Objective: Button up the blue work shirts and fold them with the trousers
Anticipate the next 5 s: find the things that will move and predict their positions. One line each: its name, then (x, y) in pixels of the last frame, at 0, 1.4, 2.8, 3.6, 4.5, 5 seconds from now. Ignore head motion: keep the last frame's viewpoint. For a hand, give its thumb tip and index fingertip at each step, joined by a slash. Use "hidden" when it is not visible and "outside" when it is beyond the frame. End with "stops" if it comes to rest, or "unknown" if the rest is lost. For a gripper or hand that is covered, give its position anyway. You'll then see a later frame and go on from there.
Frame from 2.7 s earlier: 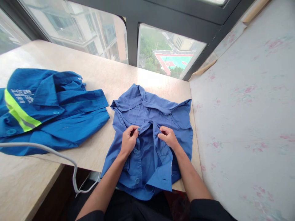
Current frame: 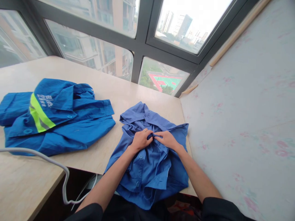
left hand: (151, 137)/(153, 132) (132, 134)/(137, 130) (146, 135)/(144, 132) (142, 135)/(146, 135) stops
right hand: (155, 138)/(151, 136) (171, 136)/(168, 137) (147, 136)/(144, 129) (151, 135)/(148, 137) (150, 135)/(147, 135) (150, 137)/(148, 137)

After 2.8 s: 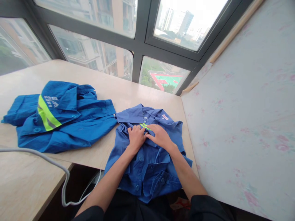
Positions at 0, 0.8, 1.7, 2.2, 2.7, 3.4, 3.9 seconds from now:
right hand: (148, 134)/(145, 127) (152, 133)/(149, 135) (150, 133)/(148, 133) (151, 135)/(149, 135) (152, 133)/(150, 134) (151, 133)/(149, 133) (150, 132)/(151, 132)

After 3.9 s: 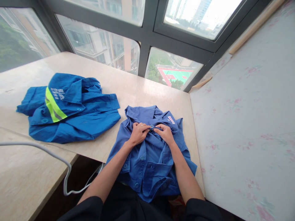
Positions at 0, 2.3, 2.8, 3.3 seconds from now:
periwinkle blue work shirt: (151, 152) hidden (51, 116) (51, 116)
right hand: (154, 129)/(154, 129) (154, 138)/(154, 134) (153, 138)/(151, 137) (153, 139)/(151, 138)

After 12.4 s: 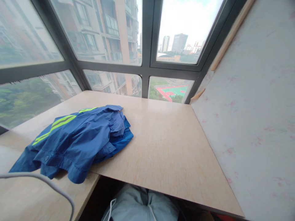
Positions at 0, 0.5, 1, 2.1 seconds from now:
periwinkle blue work shirt: (76, 138) (76, 138) (76, 138) (69, 143)

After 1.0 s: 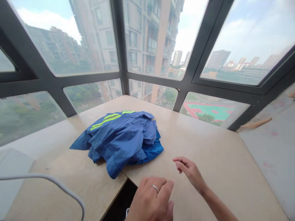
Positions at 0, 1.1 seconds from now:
left hand: (168, 195)/(173, 178) (137, 134)/(138, 134)

